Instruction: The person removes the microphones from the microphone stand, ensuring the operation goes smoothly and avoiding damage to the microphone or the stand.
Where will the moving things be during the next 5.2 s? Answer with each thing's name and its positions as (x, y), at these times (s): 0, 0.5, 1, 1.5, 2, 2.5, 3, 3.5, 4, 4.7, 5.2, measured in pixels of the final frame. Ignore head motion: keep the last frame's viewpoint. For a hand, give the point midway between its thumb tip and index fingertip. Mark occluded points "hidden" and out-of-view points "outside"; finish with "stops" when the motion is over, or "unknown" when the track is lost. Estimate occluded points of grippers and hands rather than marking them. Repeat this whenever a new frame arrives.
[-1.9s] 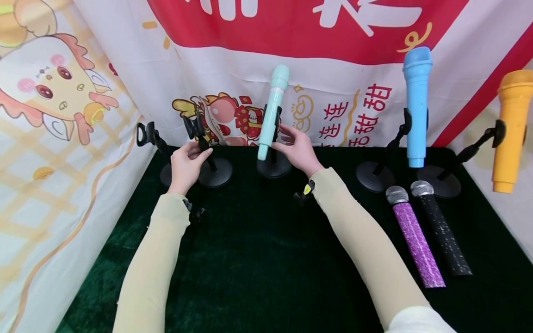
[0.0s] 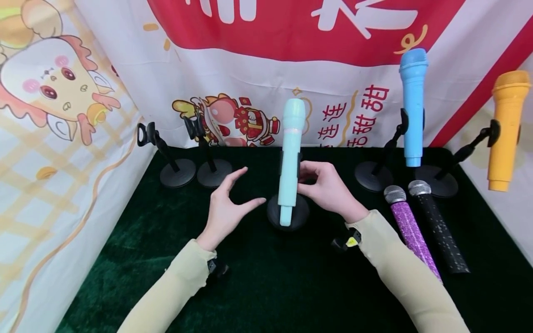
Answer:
left hand: (250, 181) (270, 190) (276, 184) (281, 183) (286, 187) stops
right hand: (285, 180) (287, 183) (309, 160) (305, 147) (291, 147) (282, 147) (284, 146) (284, 144) (285, 140) (286, 131) (286, 136)

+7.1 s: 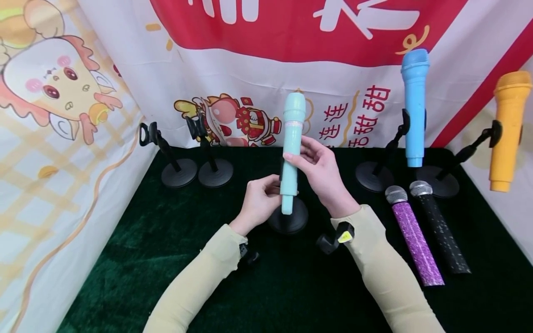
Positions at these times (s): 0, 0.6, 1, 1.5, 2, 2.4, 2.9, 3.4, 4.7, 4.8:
mint green microphone: (291, 154) (291, 149) (293, 142) (293, 138) (293, 135) (293, 134) (293, 134) (293, 134) (293, 130) (294, 128)
black microphone stand: (294, 212) (289, 212) (289, 208) (289, 206) stops
right hand: (284, 145) (285, 139) (287, 132) (288, 126) (289, 121) (290, 119) (292, 122) (293, 137) (290, 135) (290, 133)

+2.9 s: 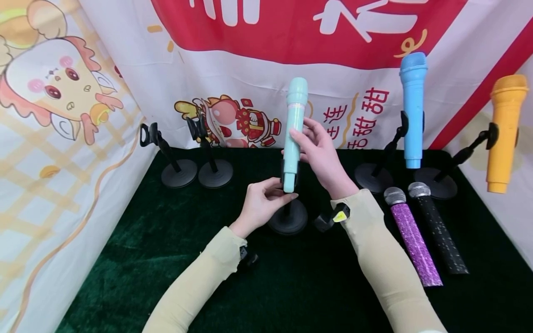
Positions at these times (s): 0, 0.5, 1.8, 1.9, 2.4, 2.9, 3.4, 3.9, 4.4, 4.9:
mint green microphone: (293, 135) (293, 135) (293, 131) (294, 129) (303, 113) (328, 101) (328, 112) (337, 122) (345, 138) (349, 149)
right hand: (292, 124) (293, 138) (290, 136) (290, 134) (299, 118) (320, 109) (324, 120) (330, 133) (338, 149) (343, 161)

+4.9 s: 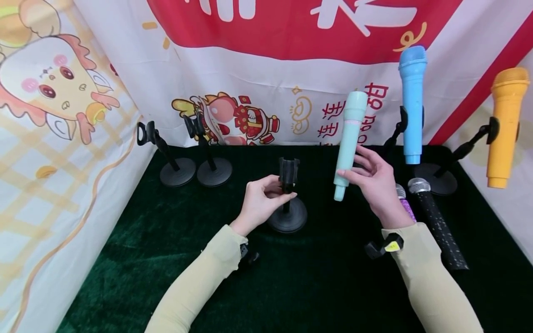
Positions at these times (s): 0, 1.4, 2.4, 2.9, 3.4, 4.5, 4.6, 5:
mint green microphone: (348, 146) (358, 188) (373, 220) (379, 228) (375, 233) stops
right hand: (341, 158) (356, 195) (371, 224) (377, 232) (377, 235) (370, 205) (365, 199) (354, 174)

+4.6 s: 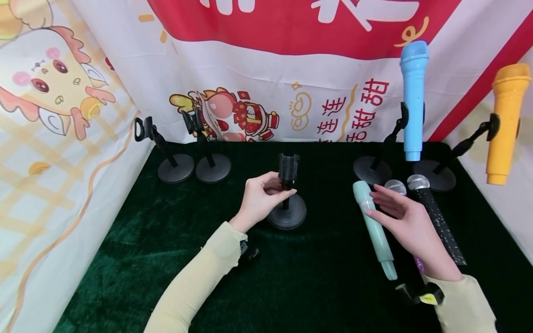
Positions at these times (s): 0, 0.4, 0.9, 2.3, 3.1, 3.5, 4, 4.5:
black microphone stand: (286, 196) (286, 197) (286, 197) (249, 151) stops
blue microphone: (413, 101) (413, 101) (413, 101) (413, 101) (417, 100) (425, 86) (407, 79) (365, 101)
black microphone stand: (381, 156) (381, 156) (381, 156) hidden (380, 156) (381, 149) (363, 156) (336, 175)
left hand: (287, 184) (287, 184) (288, 184) (247, 137) (245, 138) (238, 142) (237, 152) (259, 168)
right hand: (365, 196) (354, 171) (371, 158) unknown

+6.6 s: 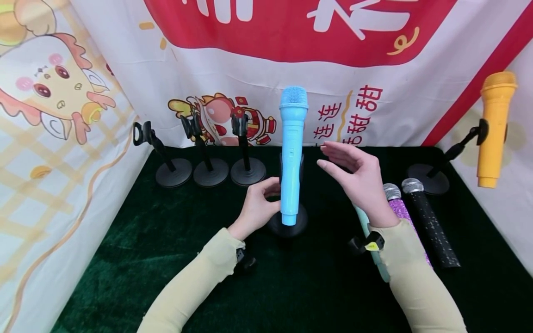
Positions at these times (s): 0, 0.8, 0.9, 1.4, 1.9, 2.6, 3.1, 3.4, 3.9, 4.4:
blue microphone: (291, 155) (291, 155) (292, 155) (291, 155) (293, 151) (294, 137) stops
black microphone stand: (299, 217) (299, 218) (299, 218) (299, 217) (298, 218) (289, 214) stops
right hand: (318, 153) (291, 142) (287, 144) (284, 143) (288, 137) (289, 124) (290, 133) (289, 142) (286, 152) (286, 149)

